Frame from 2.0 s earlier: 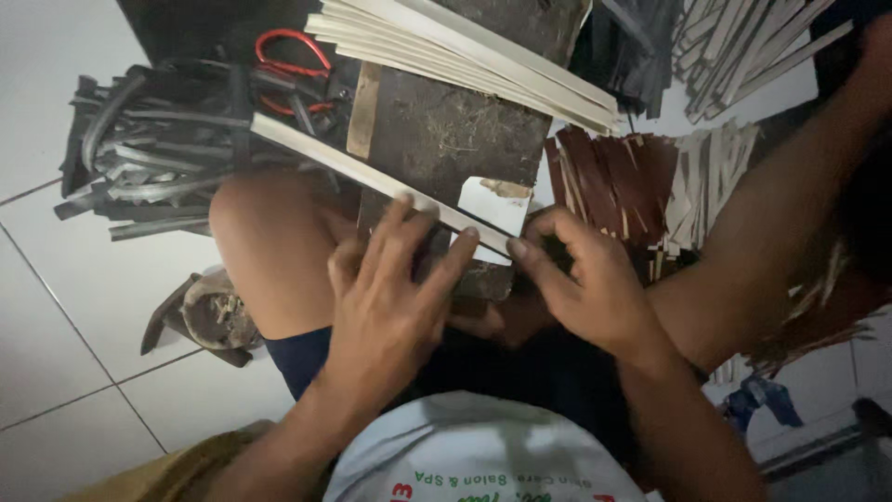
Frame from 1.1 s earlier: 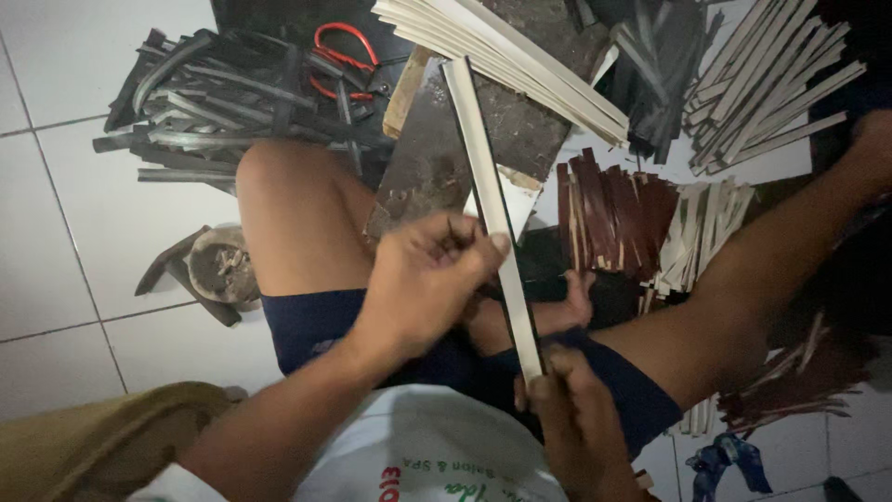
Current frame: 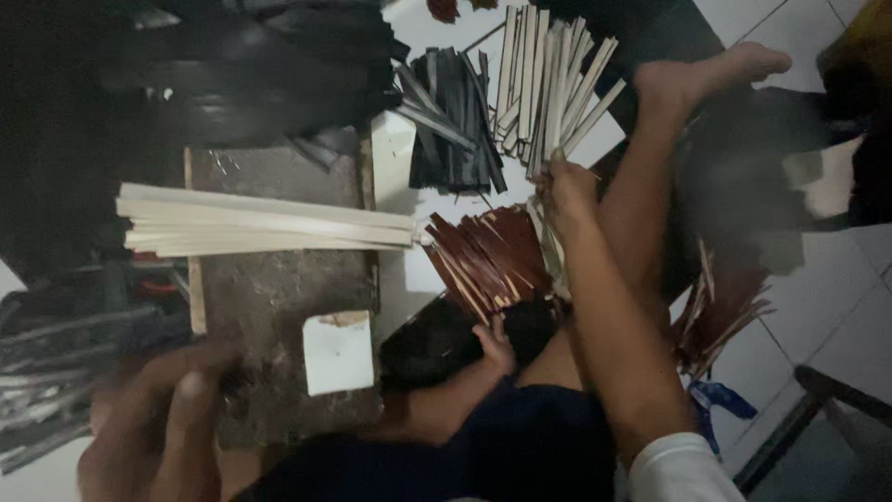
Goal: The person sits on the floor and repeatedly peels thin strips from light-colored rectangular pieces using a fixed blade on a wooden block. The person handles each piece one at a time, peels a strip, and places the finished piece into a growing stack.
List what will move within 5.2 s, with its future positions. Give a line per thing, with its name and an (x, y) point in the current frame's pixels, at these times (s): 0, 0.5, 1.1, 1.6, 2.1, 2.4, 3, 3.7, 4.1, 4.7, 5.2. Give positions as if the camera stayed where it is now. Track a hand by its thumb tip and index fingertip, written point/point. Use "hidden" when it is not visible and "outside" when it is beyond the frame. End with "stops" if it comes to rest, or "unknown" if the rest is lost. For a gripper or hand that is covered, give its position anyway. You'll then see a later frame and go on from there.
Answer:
black strip: hidden hidden (279, 281) (234, 287) (267, 361) (273, 361) (276, 356) (290, 356) (282, 358) (285, 362) (301, 361)
cream strip: hidden hidden hidden hidden hidden hidden (243, 141) (306, 342) (287, 349) (287, 352) (301, 351)
black strip: hidden hidden (287, 276) (242, 280) (262, 291) stops
left hand: (195, 353)/(214, 345) (146, 350)/(144, 341) (161, 335)/(137, 306) (183, 306)/(176, 290) (202, 370)/(197, 351) (204, 374)/(200, 350) (203, 365)/(203, 338) (219, 364)/(215, 340) (209, 365)/(212, 340) (223, 356)/(211, 336) (233, 378)/(237, 358)
right hand: (549, 126)/(533, 145) (287, 123)/(274, 83) (350, 317)/(311, 292) (319, 309)/(313, 277) (270, 213)/(265, 190) (277, 209)/(277, 190) (317, 198)/(303, 171) (320, 347)/(325, 342) (318, 343)/(327, 346) (313, 348)/(323, 351) (328, 350)/(339, 343)

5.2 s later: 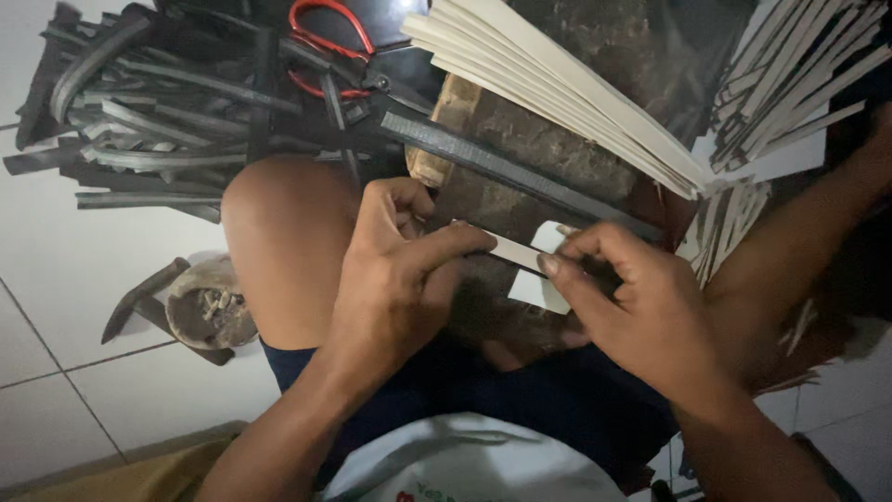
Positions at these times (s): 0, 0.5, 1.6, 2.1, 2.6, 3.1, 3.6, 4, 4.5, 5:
black strip: (530, 269) (527, 269) (513, 268) (525, 271) (492, 248) (494, 249) (469, 241) (453, 238) (456, 239) (442, 239)
cream strip: (534, 259) (529, 258) (519, 260) (528, 262) (492, 255) (493, 256) (468, 248) (453, 244) (452, 247) (441, 247)
left hand: (455, 254)/(480, 239) (488, 299)/(502, 255) (467, 305)/(493, 254) (489, 317)/(513, 258) (483, 310)/(501, 259) (492, 312)/(523, 265) (507, 330)/(534, 270) (509, 316)/(527, 262) (525, 323)/(547, 272) (524, 329)/(554, 279)
right hand: (552, 269)/(555, 265) (547, 273)/(559, 278) (559, 272)/(563, 253) (556, 274)/(567, 257) (550, 275)/(559, 248) (577, 280)/(578, 264) (559, 273)/(566, 252) (586, 286)/(583, 267) (592, 282)/(595, 275) (592, 279)/(587, 257)

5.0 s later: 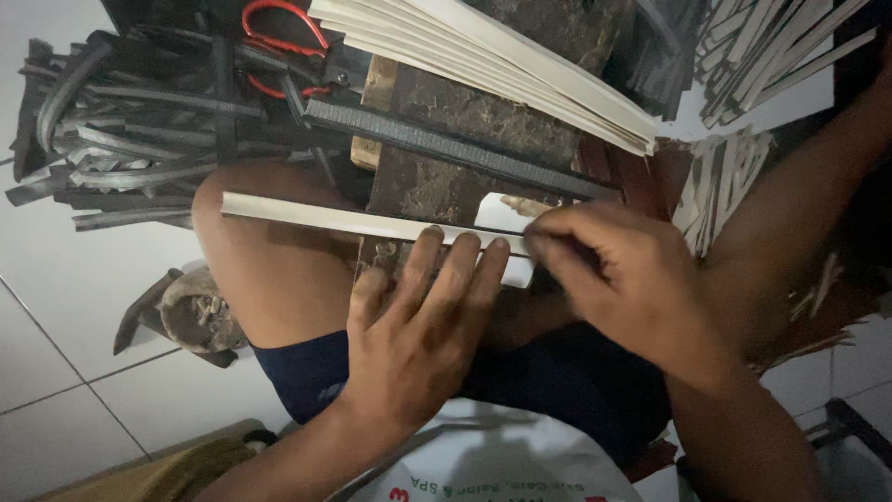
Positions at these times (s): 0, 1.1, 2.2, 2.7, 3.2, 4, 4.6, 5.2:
black strip: (382, 219) (392, 220) (570, 294) outside hidden hidden hidden hidden
cream strip: (382, 227) (392, 228) (559, 298) outside hidden hidden hidden hidden
black strip: (460, 151) (460, 151) (460, 151) (460, 151) (460, 151) (475, 212) (473, 218) (484, 239)
cream strip: hidden hidden hidden hidden hidden (536, 154) (512, 247) (460, 237)
left hand: (475, 303)/(495, 248) (487, 306)/(502, 250) (524, 206)/(527, 211) (603, 252)/(609, 187) (399, 157)/(378, 97) (373, 218)/(365, 180) (378, 203)/(364, 177) (372, 208)/(374, 180)
right hand: (544, 245)/(539, 224) (534, 254)/(555, 227) (614, 397)/(607, 389) (866, 193)/(865, 182) (640, 119)/(659, 85) (613, 203)/(607, 151) (550, 261)/(551, 245) (508, 243)/(503, 237)

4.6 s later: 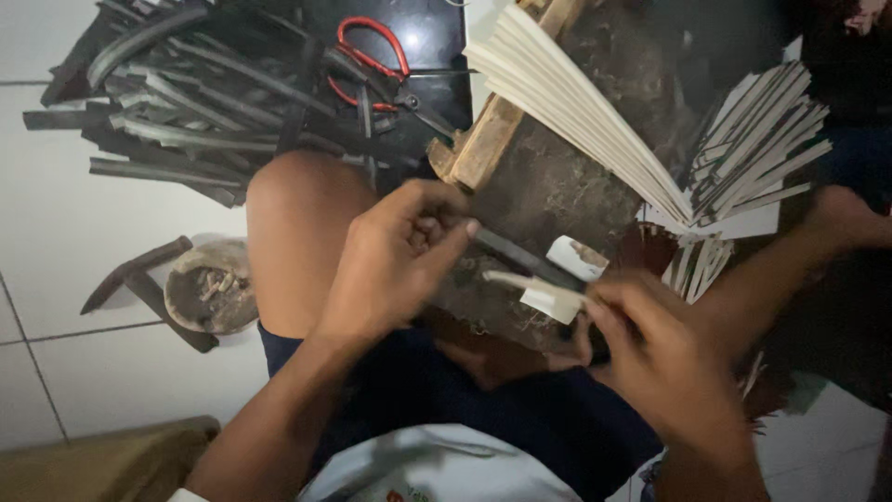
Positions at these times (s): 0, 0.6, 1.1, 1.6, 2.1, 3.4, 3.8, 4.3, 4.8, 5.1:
black strip: (527, 259) (522, 279) (521, 279) (524, 283) (532, 290) (547, 309) (549, 311) (518, 273) (506, 272) (504, 269)
cream strip: (557, 291) (526, 273) (526, 270) (528, 271) (538, 279) (561, 300) (563, 302) (532, 268) (520, 263) (519, 262)
left hand: (471, 227)/(462, 202) (464, 230)/(470, 207) (462, 231)/(473, 209) (473, 227)/(471, 206) (469, 253)/(494, 241) (514, 322)/(543, 284) (521, 335)/(539, 283) (499, 302)/(519, 260) (502, 308)/(537, 269) (502, 313)/(538, 275)
right hand: (592, 310)/(591, 297) (559, 288)/(552, 282) (553, 281)/(545, 277) (547, 280)/(541, 276) (553, 290)/(557, 282) (577, 314)/(584, 304) (575, 312)/(588, 308) (549, 283)/(563, 272) (581, 314)/(578, 306) (579, 312)/(588, 312)

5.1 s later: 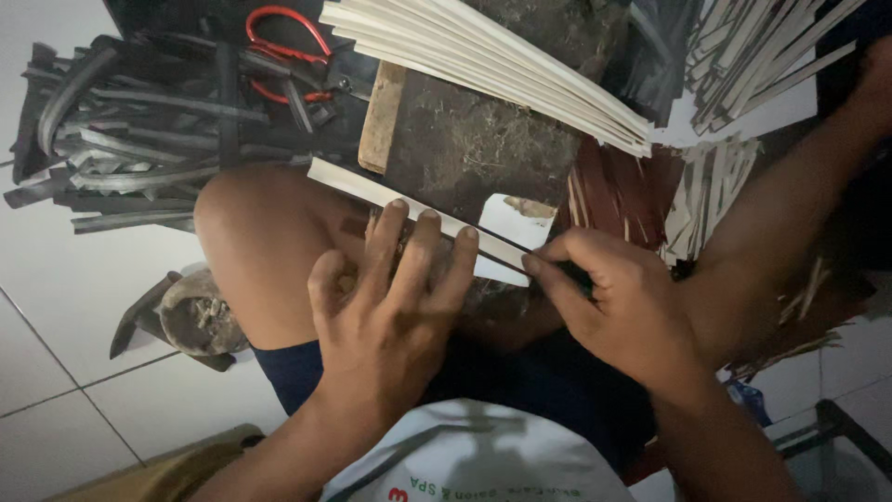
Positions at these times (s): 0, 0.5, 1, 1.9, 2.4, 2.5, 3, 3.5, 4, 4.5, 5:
black strip: (450, 234) (407, 201) (405, 200) (391, 201) (390, 199) (387, 198) (426, 191) (511, 242) (611, 288) outside hidden
cream strip: (450, 226) (406, 208) (402, 207) (388, 208) (387, 206) (384, 204) (430, 186) (521, 239) (602, 290) outside hidden
left hand: (440, 286)/(466, 237) (445, 282)/(462, 230) (466, 284)/(494, 244) (485, 305)/(509, 251) (490, 310)/(513, 256) (489, 307)/(510, 255) (526, 374)/(521, 323) (563, 326)/(552, 327) (623, 173)/(610, 174) (542, 232)/(546, 196) (425, 54)/outside
right hand: (533, 265)/(545, 262) (502, 248)/(505, 225) (548, 269)/(544, 241) (543, 269)/(537, 243) (552, 293)/(533, 258) (552, 296)/(531, 262) (544, 297)/(553, 280) (583, 377)/(575, 372) (621, 406)/(609, 396) (856, 106)/(830, 100) outside

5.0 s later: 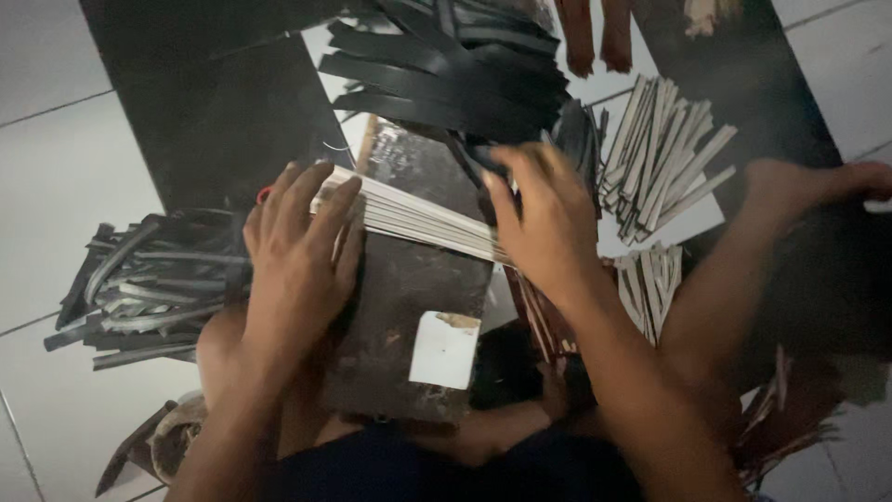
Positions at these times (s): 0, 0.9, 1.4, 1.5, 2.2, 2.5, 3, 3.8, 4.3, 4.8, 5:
black strip: hidden (386, 258) (399, 347) (397, 356) (379, 360) (374, 363) (396, 366) (398, 371) (405, 370) (374, 359) (370, 342)
cream strip: hidden hidden hidden hidden (421, 345) (427, 357) (401, 360) (401, 364) (406, 362) (374, 350) (369, 350)
left hand: (356, 226)/(352, 181) (299, 288)/(282, 247) (333, 326)/(328, 297) (331, 332)/(324, 303) (318, 339)/(324, 310) (318, 340)/(323, 312) (326, 341)/(319, 315) (331, 358)/(338, 331) (362, 403)/(357, 351) (341, 394)/(343, 342) (344, 396)/(350, 345)
right hand: (489, 177)/(495, 154) (454, 292)/(433, 271) (424, 223)/(420, 189) (423, 221)/(418, 192) (443, 358)/(438, 335) (442, 365)/(443, 360) (438, 364)/(439, 364) (424, 368)/(437, 359) (426, 368)/(438, 365) (393, 359)/(411, 350) (389, 360)/(403, 342)

